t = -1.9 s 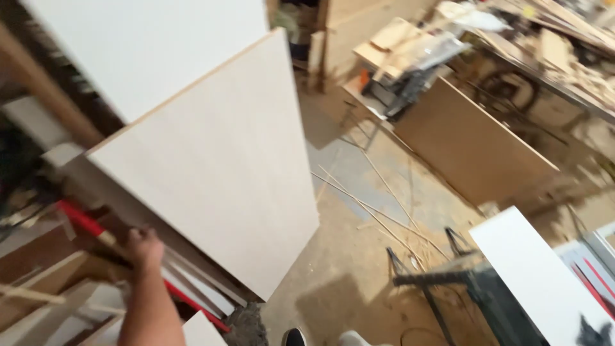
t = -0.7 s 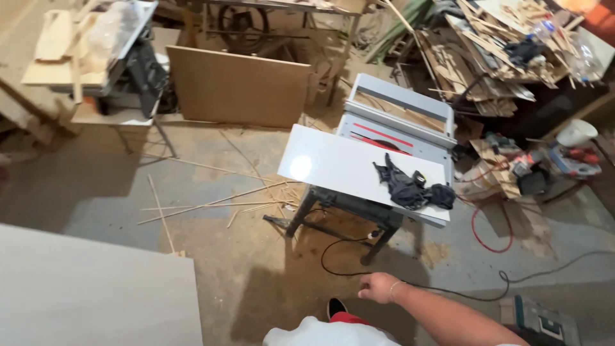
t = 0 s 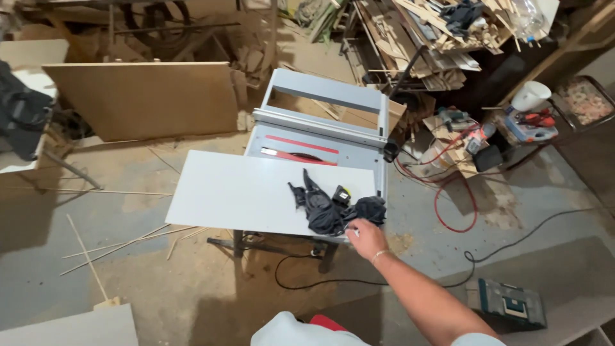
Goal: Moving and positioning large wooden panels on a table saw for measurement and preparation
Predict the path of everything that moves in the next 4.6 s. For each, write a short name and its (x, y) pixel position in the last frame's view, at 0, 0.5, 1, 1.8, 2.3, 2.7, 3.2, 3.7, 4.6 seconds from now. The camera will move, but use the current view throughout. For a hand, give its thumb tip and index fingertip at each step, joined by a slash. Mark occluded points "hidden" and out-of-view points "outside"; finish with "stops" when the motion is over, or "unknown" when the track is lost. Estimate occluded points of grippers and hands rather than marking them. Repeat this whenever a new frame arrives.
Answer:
white rectangular panel: (274, 195) (274, 195) (273, 196) (278, 188) (281, 190) (286, 191) (284, 191) (288, 193) (293, 191)
right hand: (347, 231)/(349, 226) (348, 237)/(353, 214) (352, 226)/(352, 212) (367, 203)/(361, 182) (373, 203)/(366, 183) (376, 204)/(368, 183) (376, 203)/(368, 183) (379, 205)/(370, 185) (383, 205)/(375, 186)

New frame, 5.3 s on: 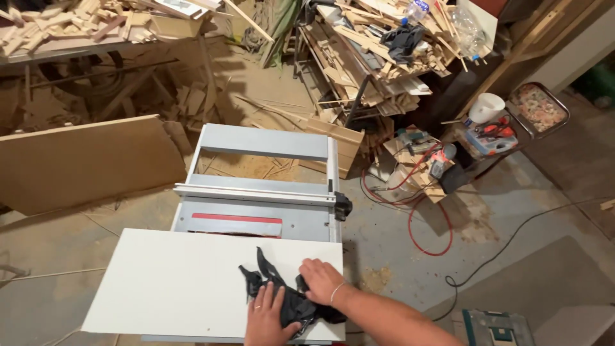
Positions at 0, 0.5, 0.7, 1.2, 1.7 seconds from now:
black cloth: (291, 303) (298, 293) (310, 285) (309, 267) (292, 296)
black and yellow tape measure: (304, 283) (320, 270) (323, 232) (324, 207) outside
left hand: (300, 326)/(282, 286) (284, 289)/(279, 289) (294, 286)/(284, 284) (331, 284)/(307, 260) (254, 329)/(235, 335)
right hand: (307, 293)/(304, 275) (315, 262)/(316, 266) (323, 215)/(309, 230) (320, 190)/(309, 205) (317, 314)/(289, 291)

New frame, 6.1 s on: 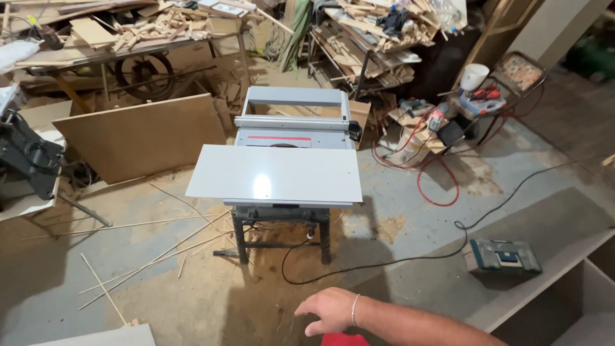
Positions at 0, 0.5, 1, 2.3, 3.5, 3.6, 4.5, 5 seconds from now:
white rectangular panel: (276, 174) (276, 174) (275, 178) (285, 161) (284, 191) (284, 190) (290, 187) (289, 185)
right hand: (309, 332)/(298, 314) (349, 251)/(340, 242) (356, 193)/(363, 182) (383, 133)/(375, 140) (346, 189)/(355, 179) (348, 189)/(361, 178) (367, 188)/(379, 188) (326, 189)/(339, 175)

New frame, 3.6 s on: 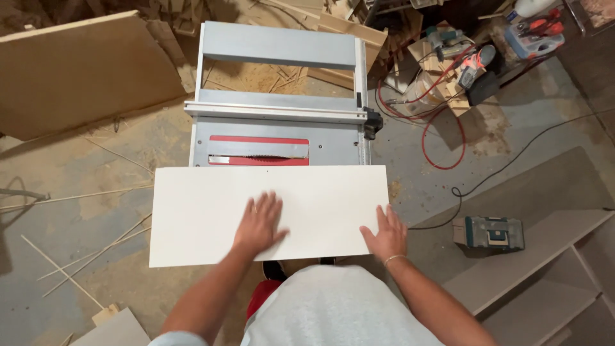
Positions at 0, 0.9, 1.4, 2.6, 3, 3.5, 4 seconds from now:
white rectangular panel: (272, 213) (280, 208) (279, 210) (295, 207) stops
left hand: (289, 235)/(281, 202) (285, 256)/(271, 220) (282, 256)/(270, 220) (228, 230)/(200, 208) (257, 237)/(233, 211) (260, 251)/(238, 215) (261, 251)/(239, 216)
right hand: (362, 228)/(379, 207) (384, 216)/(398, 209) (334, 237)/(351, 208) (366, 223)/(386, 199) (335, 238)/(350, 199) stops

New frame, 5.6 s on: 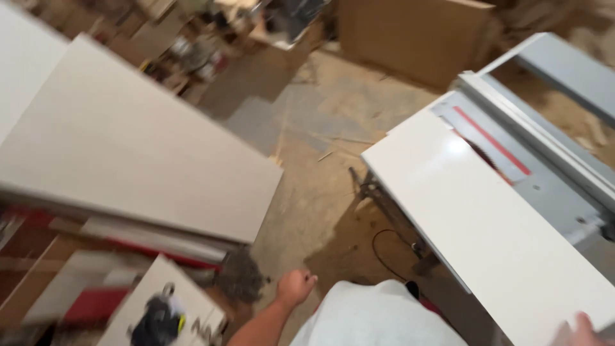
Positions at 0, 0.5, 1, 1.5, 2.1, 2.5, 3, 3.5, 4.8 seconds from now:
white rectangular panel: (485, 240) (466, 207) (484, 226) (479, 208) (479, 208) (475, 200) (479, 213) (478, 208) outside
grey table saw: (524, 159) (524, 159) (524, 159) (524, 159) (524, 159) (524, 158) (522, 162) (514, 160) outside
left hand: (316, 277)/(306, 284) (387, 278)/(380, 271) (461, 283)/(445, 276) (429, 280)/(418, 280) (438, 275)/(436, 283) (450, 259)/(439, 275) (448, 260)/(435, 276) (446, 261)/(435, 278) (569, 341)/outside
right hand: (570, 316)/outside (527, 300)/(552, 301) outside outside outside outside outside outside outside

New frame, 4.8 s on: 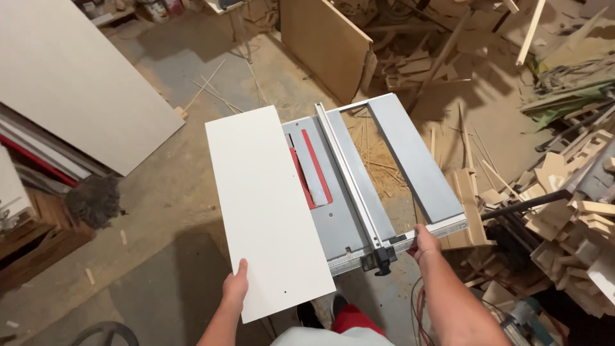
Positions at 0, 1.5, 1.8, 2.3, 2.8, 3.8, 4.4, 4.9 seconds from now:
white rectangular panel: (266, 207) (252, 221) (245, 216) (247, 208) (240, 194) (277, 242) (286, 247) (282, 240)
left hand: (243, 259)/(240, 275) (248, 289)/(232, 278) (201, 314)/(198, 315) (208, 258)/(208, 246) (259, 254)/(275, 225) (272, 278)/(285, 229) (276, 279)/(289, 231) (274, 273)/(286, 224)
right hand: (416, 228)/(416, 232) (308, 288)/(311, 269) (276, 286)/(292, 268) (273, 289)/(291, 267) (259, 301)/(281, 296) outside (281, 288)/(283, 286) (305, 279)/(294, 275)

